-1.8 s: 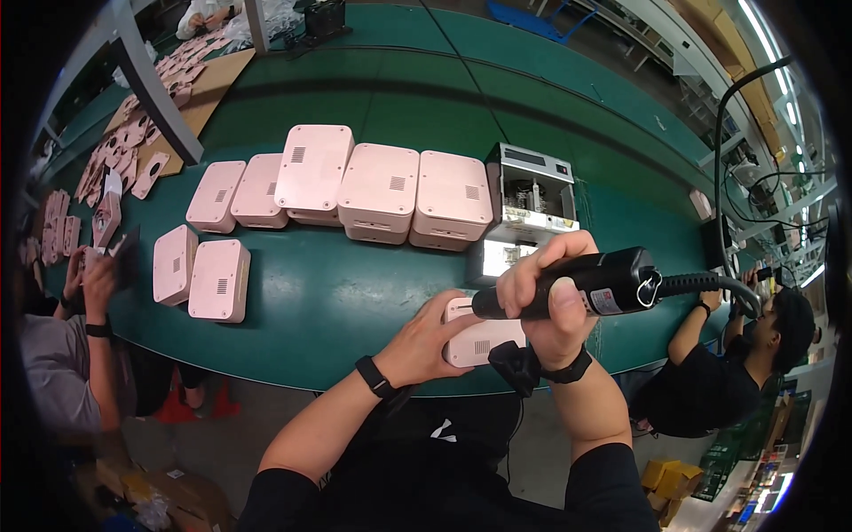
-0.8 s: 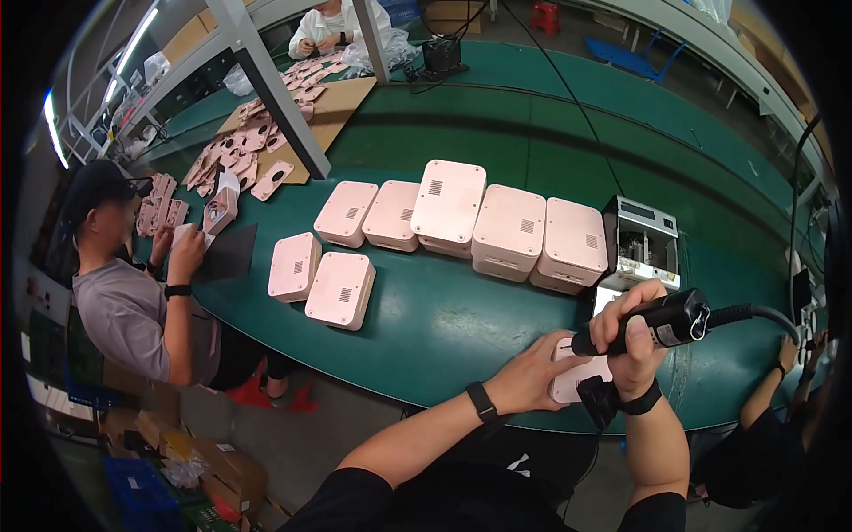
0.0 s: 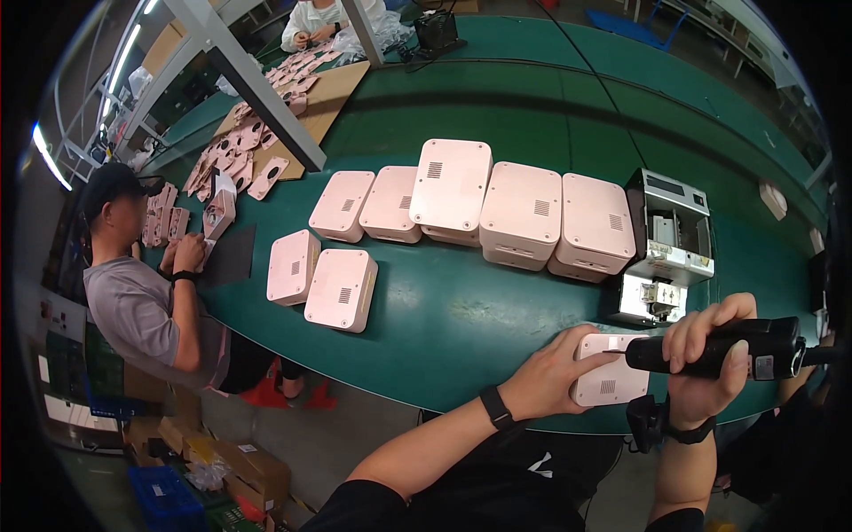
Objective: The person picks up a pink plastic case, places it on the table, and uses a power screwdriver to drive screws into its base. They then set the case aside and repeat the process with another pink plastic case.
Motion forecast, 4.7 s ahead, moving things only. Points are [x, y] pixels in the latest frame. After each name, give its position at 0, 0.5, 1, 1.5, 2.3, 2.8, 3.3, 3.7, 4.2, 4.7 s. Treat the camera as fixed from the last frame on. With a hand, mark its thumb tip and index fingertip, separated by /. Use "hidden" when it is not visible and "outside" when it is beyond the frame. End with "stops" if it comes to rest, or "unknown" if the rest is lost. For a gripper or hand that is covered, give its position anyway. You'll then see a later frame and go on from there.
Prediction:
black power screwdriver: [715, 350] [711, 351] [763, 340] [756, 287] [743, 316] [709, 311] [710, 316] [762, 305] [746, 377] [728, 394]
right hand: [743, 349]/[724, 311] [736, 348]/[716, 315] [784, 338]/[763, 294] [771, 262]/[753, 253] [755, 291]/[738, 277] [712, 297]/[698, 281] [702, 307]/[692, 285] [777, 280]/[760, 266] [766, 367]/[748, 347] [736, 396]/[725, 367]

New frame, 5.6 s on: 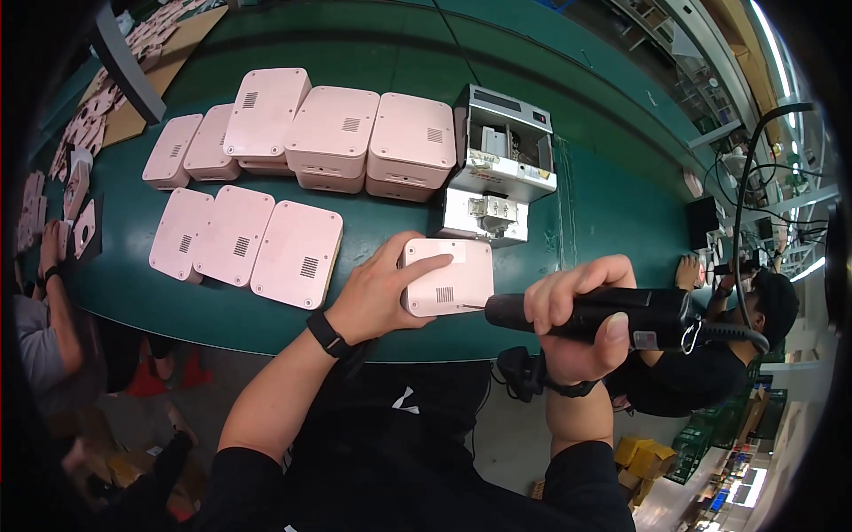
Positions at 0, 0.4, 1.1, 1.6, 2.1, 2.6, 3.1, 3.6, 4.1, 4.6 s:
black power screwdriver: [592, 317] [583, 336] [565, 328] [603, 232] [530, 350] [503, 358] [493, 365] [646, 443] [621, 455] [604, 333]
pink plastic case: [447, 277] [448, 278] [449, 277] [446, 278] [445, 280] [442, 279] [441, 283] [494, 320] [638, 232] [638, 232]
pink plastic case: [297, 254] [297, 254] [297, 254] [297, 254] [297, 254] [297, 254] [297, 254] [297, 254] [297, 254] [315, 265]
left hand: [428, 315]/[448, 260] [429, 315]/[448, 260] [430, 314]/[450, 259] [431, 315]/[450, 261] [432, 314]/[452, 261] [436, 313]/[452, 261] [429, 316]/[451, 265] [461, 338]/[464, 287] [572, 262]/[562, 269] [335, 303]/[327, 255]
right hand: [626, 321]/[588, 281] [599, 352]/[577, 298] [572, 340]/[555, 293] [626, 210]/[596, 194] [533, 393]/[519, 309] [490, 400]/[494, 317] [479, 411]/[484, 327] [638, 490]/[622, 428] [611, 489]/[607, 442] [605, 337]/[608, 303]

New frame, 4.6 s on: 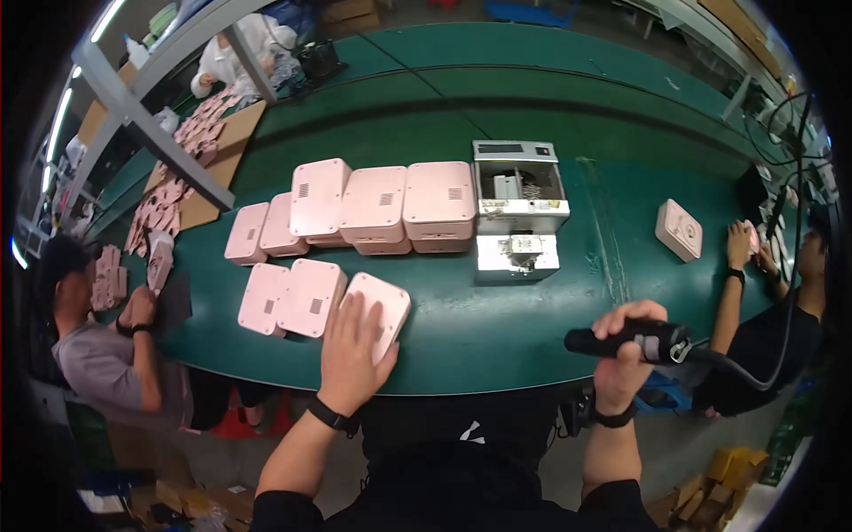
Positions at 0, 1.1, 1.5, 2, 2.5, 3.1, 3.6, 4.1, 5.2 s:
black power screwdriver: [628, 342] [599, 274] [584, 289] [586, 287] [585, 281] [578, 280] [589, 215] [569, 253] [573, 263]
pink plastic case: [373, 317] [480, 336] [479, 336] [480, 336] [480, 336] [480, 336] [497, 321] [498, 319] [513, 318]
left hand: [393, 347]/[380, 307] [471, 371]/[465, 302] [472, 370]/[469, 308] [473, 372]/[476, 320] [473, 370]/[476, 320] [471, 373]/[477, 320] [489, 358]/[495, 305] [490, 357]/[496, 304] [505, 355]/[513, 303]
right hand: [624, 346]/[633, 311] [591, 248]/[592, 235] [570, 276]/[577, 258] [572, 273]/[580, 256] [569, 270]/[577, 254] [560, 276]/[566, 257] [582, 196]/[582, 186] [561, 234]/[560, 223] [567, 242]/[565, 225]

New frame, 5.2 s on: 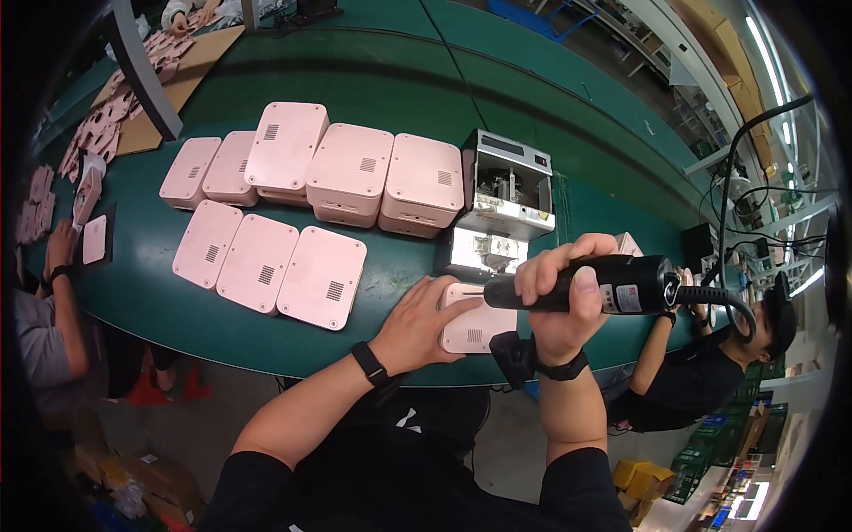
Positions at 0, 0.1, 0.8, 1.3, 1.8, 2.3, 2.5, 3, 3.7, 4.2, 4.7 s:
black power screwdriver: [583, 286] [574, 289] [545, 288] [543, 291] [598, 288] [601, 287] [594, 349] [588, 353] [554, 376] [600, 332] [602, 305]
pink plastic case: [478, 318] [477, 319] [473, 319] [474, 318] [465, 317] [456, 315] stops
left hand: [459, 352]/[478, 302] [461, 351]/[476, 304] [463, 348]/[476, 310] [465, 348]/[479, 308] [447, 350]/[466, 302] [435, 348]/[456, 296] stops
right hand: [586, 267]/[580, 248] [558, 273]/[557, 252] [510, 284]/[523, 254] [508, 290]/[520, 259] [607, 274]/[596, 249] [611, 267]/[598, 251] [612, 343]/[597, 311] [603, 360]/[590, 316] [542, 399]/[551, 353] [597, 333]/[594, 291] [613, 287]/[601, 266]

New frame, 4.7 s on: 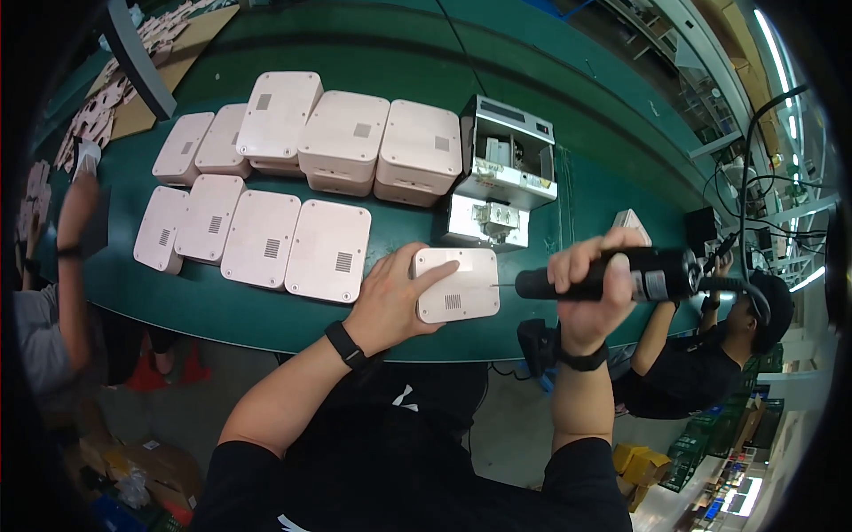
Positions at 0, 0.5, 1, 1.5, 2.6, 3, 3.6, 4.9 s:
black power screwdriver: [608, 275] [597, 320] [599, 306] [599, 242] [510, 358] [511, 351] [633, 391] [634, 307]
pink plastic case: [455, 285] [468, 282] [464, 282] [455, 286] [442, 283] [440, 282] [478, 298] [633, 275]
pink plastic case: [328, 251] [328, 251] [328, 251] [328, 251] [328, 251] [328, 251] [328, 251] [431, 311]
left hand: [436, 319]/[456, 264] [437, 317]/[455, 266] [435, 317]/[456, 264] [439, 318]/[456, 265] [447, 317]/[461, 263] [447, 315]/[461, 263] [455, 329]/[468, 274] [396, 355]/[430, 305]
right hand: [620, 256]/[607, 235] [596, 316]/[595, 289] [599, 302]/[598, 275] [611, 222]/[599, 206] [483, 387]/[503, 320] [482, 373]/[502, 314] [663, 424]/[650, 363] [644, 315]/[629, 269]

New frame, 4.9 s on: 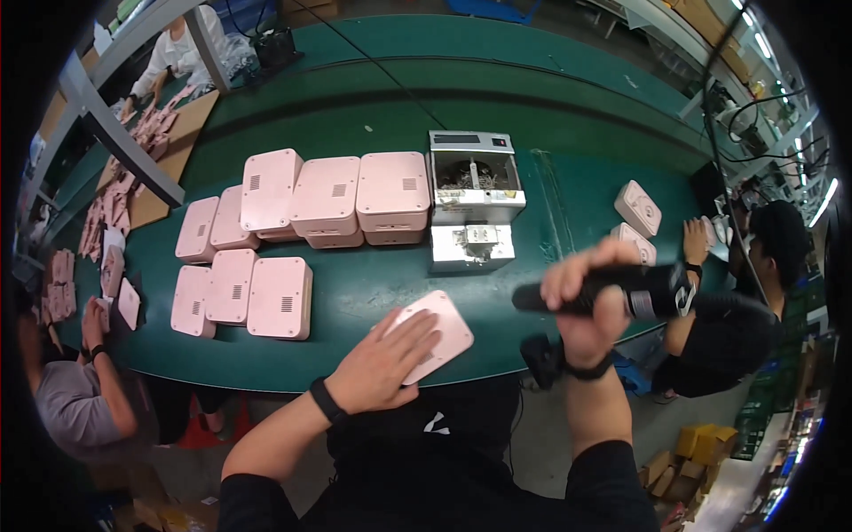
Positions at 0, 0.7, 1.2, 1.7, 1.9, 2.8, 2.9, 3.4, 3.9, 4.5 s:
black power screwdriver: [606, 291] [573, 254] [549, 248] [562, 217] [556, 214] [536, 241] [533, 239] [520, 242] [543, 207] [506, 251]
pink plastic case: [429, 336] [452, 319] [453, 321] [458, 312] [455, 311] [456, 311] [457, 309] [456, 309] [477, 310] [475, 308]
left hand: [413, 382]/[434, 331] [435, 358]/[443, 302] [433, 357]/[443, 302] [439, 350]/[451, 297] [439, 348]/[451, 296] [440, 349]/[453, 294] [440, 349]/[453, 295] [441, 348]/[454, 295] [459, 346]/[477, 294] [463, 345]/[479, 295]
right hand: [612, 298]/[597, 255] [563, 237]/[559, 218] [533, 238]/[535, 224] [551, 196]/[550, 184] [547, 195]/[543, 184] [543, 224]/[534, 209] [532, 226]/[527, 211] [506, 232]/[507, 217] [544, 181]/[537, 175] [492, 246]/[494, 224]

